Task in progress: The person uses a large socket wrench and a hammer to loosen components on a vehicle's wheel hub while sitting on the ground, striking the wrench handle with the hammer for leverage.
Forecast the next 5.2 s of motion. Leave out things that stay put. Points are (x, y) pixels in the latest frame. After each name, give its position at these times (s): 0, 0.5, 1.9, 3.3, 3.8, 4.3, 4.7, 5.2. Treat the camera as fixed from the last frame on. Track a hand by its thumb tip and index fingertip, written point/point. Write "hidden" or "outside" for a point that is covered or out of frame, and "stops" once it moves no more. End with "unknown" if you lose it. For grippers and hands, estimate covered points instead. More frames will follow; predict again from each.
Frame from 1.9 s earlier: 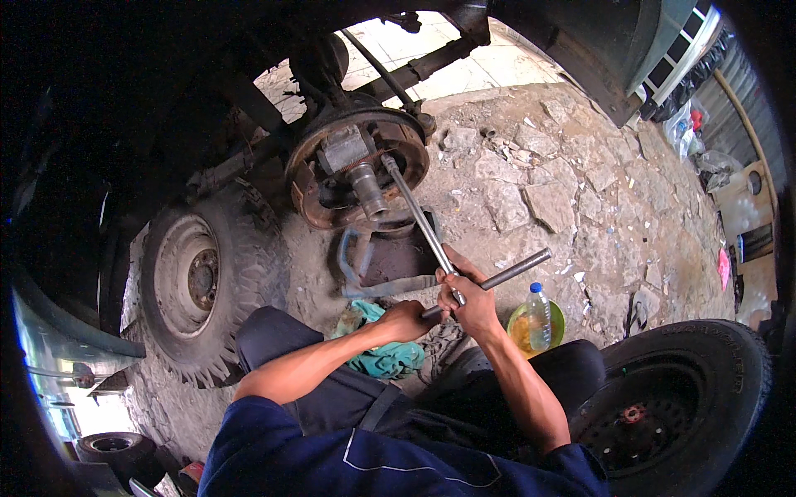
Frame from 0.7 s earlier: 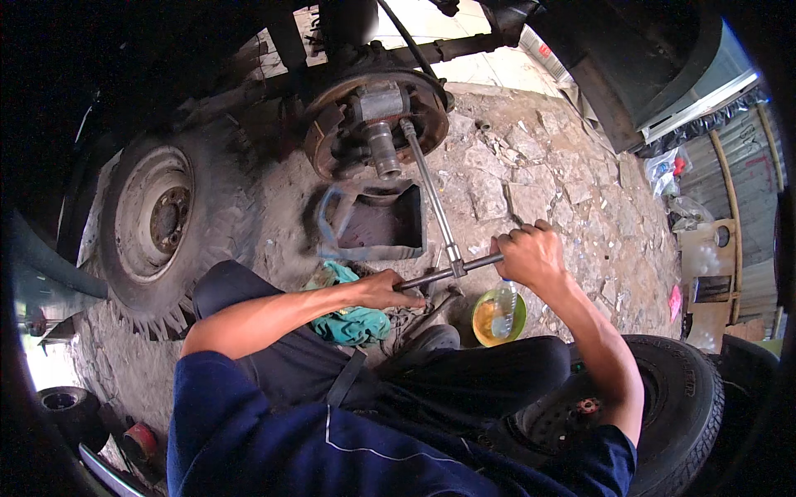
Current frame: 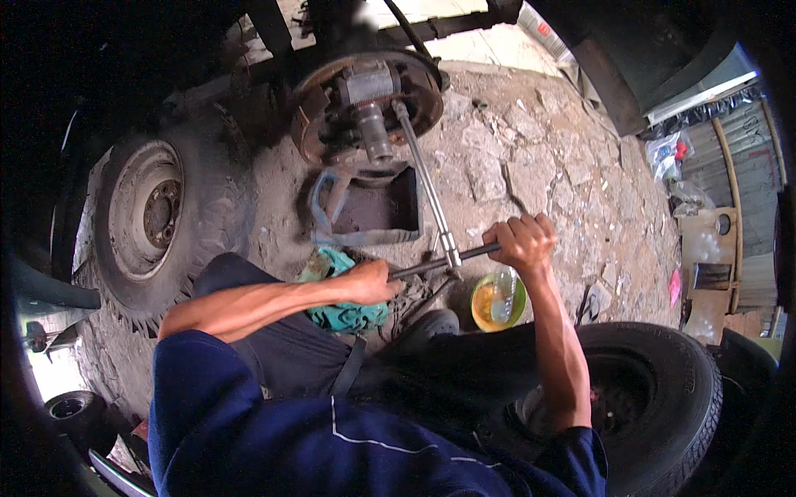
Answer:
steel T-handle socket wrench: (442, 224) (440, 224) (424, 226) (423, 223) (424, 226) stops
left hand: (402, 286)/(373, 292) (415, 285)/(397, 290) (386, 294)/(360, 286) (391, 285)/(361, 289) (395, 283)/(368, 285) (391, 288)/(367, 291) (386, 289)/(368, 288) (378, 290)/(357, 290)
right hand: (498, 227)/(507, 239) (496, 231)/(504, 241) (477, 261)/(486, 248) (484, 248)/(486, 249) (486, 249)/(485, 249) (487, 253)/(488, 252) (486, 253)/(487, 253) (477, 247)/(484, 251)

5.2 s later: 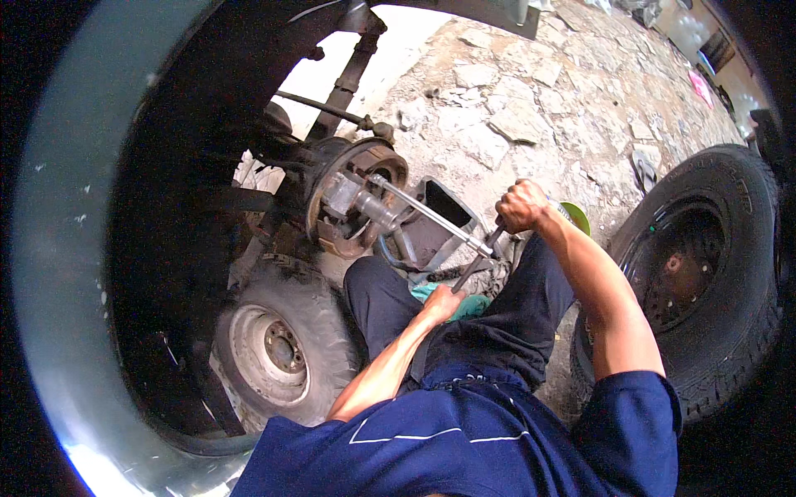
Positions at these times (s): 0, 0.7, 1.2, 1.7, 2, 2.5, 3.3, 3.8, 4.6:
steel T-handle socket wrench: (460, 234) (460, 220) (458, 216) (478, 239) (461, 245) (449, 241) (443, 234) (456, 236) (452, 234)
left hand: (464, 294)/(451, 303) (469, 283)/(461, 293) (479, 277)/(470, 285) (489, 305)/(484, 293) (430, 245)/(457, 232) (432, 223)/(436, 206) (416, 319)/(422, 255) (429, 263)/(450, 283) (442, 261)/(452, 285)
right hand: (506, 215)/(513, 213) (507, 221)/(481, 215) (472, 228)/(463, 219) (498, 253)/(486, 237) (474, 270)/(466, 241) (464, 264)/(449, 240) (453, 256)/(448, 232) (456, 243)/(457, 216) (485, 211)/(495, 225)

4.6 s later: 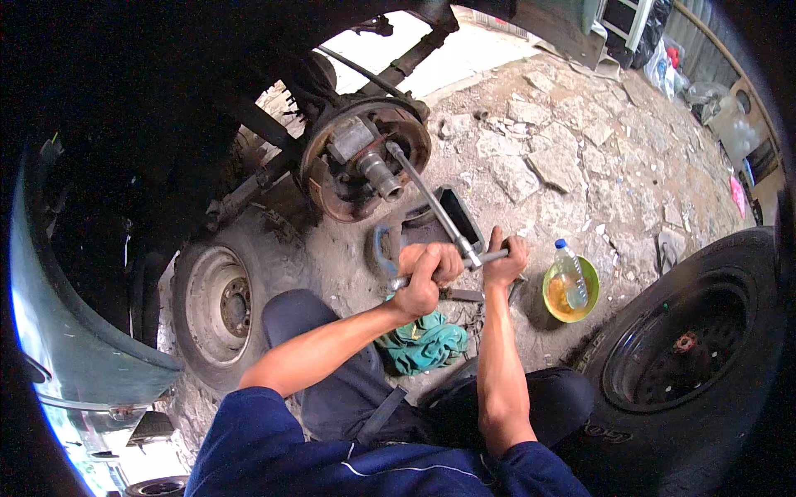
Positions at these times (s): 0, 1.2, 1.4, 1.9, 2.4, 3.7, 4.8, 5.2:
claw hammer: hidden (510, 286) (522, 295) (490, 318) (480, 308) (519, 312) (507, 328) (507, 328)
left hand: (432, 241)/(434, 279) (442, 238)/(435, 276) (456, 243)/(450, 277) (442, 238)/(436, 271) (445, 238)/(437, 274) (443, 235)/(435, 269) (450, 240)/(439, 271) (451, 231)/(442, 262)
right hand: (496, 229)/(502, 249) (507, 287)/(527, 294) (516, 304)/(529, 313) (482, 303)/(462, 321) (468, 297)/(454, 315) (503, 308)/(513, 324) (493, 242)/(507, 249) (494, 242)/(507, 248)

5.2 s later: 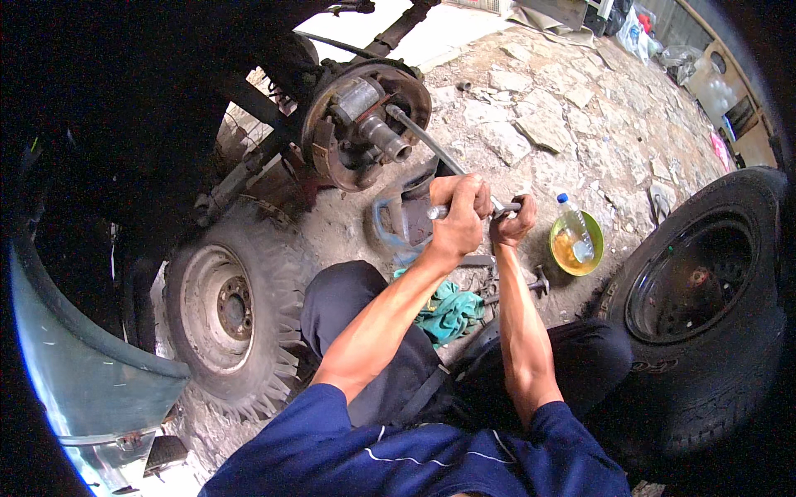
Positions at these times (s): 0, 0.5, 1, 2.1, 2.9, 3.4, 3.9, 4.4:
steel T-handle socket wrench: (463, 174) (471, 178) (474, 180) (474, 176) (463, 180) (452, 185) (512, 206) (465, 210)
left hand: (475, 176)/(468, 210) (440, 188)/(457, 212) (453, 191)/(457, 222) (466, 176)/(463, 210) (435, 200)/(451, 231) (447, 231)/(465, 236) (479, 208)/(467, 194) (386, 140)/(390, 146)
right hand: (504, 197)/(515, 204) (506, 198)/(518, 202) (494, 192)/(516, 201) (512, 193)/(518, 211) (465, 214)/(468, 180) (460, 212)/(467, 193) (533, 226)/(523, 215) (467, 229)/(474, 211)

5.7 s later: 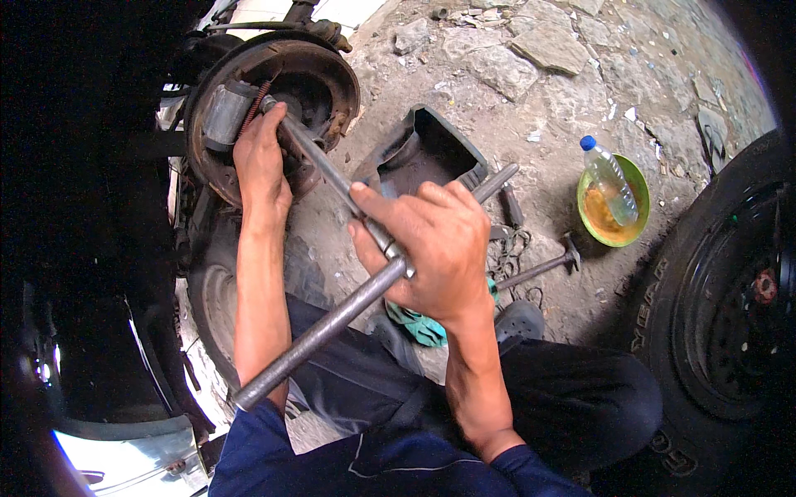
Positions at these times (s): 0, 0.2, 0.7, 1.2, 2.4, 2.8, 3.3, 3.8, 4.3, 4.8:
steel T-handle socket wrench: (361, 209) (358, 200) (357, 224) (357, 228) (362, 199) (368, 184) (394, 185) (399, 181) (382, 175) (358, 190)
left hand: (278, 106)/(284, 103) (278, 105)/(283, 103) (279, 118)/(272, 109) (289, 126)/(279, 114) (275, 107)/(274, 101) (284, 97)/(284, 91) (303, 122)/(299, 120) (408, 261)/(415, 291) (392, 271)/(412, 288) (316, 200)/(365, 203)
right hand: (370, 228)/(367, 188) (363, 225)/(364, 190) (368, 257)/(365, 218) (381, 262)/(369, 219) (371, 225)/(359, 187) (374, 213)/(362, 185) (401, 179)/(387, 172) (451, 171)/(502, 149) (453, 247)/(398, 175) (401, 243)/(417, 179)

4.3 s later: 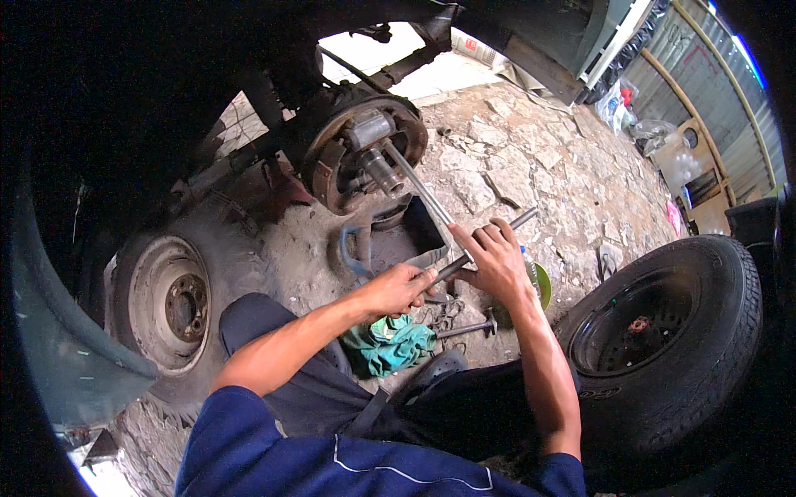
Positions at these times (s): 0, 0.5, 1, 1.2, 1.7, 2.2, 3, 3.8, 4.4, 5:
steel T-handle socket wrench: (446, 221) (434, 223) (441, 220) (432, 221) (441, 227) (447, 230) (446, 230) (444, 233) (446, 232) (444, 241)
left hand: (437, 273)/(432, 292) (430, 215)/(432, 231) (474, 275)/(482, 260) (469, 269)/(480, 258) (465, 268)/(442, 282) (466, 269)/(445, 283) (452, 275)/(431, 282) (441, 270)/(426, 303) (449, 269)/(422, 299) (440, 276)/(407, 304)
right hand: (460, 274)/(459, 224) (448, 258)/(455, 232) (455, 262)/(462, 232) (436, 253)/(437, 233) (549, 148)/(539, 175) (497, 243)/(525, 209) (491, 243)/(528, 214) (495, 248)/(516, 210) (512, 204)/(527, 210) (503, 214)/(513, 219)

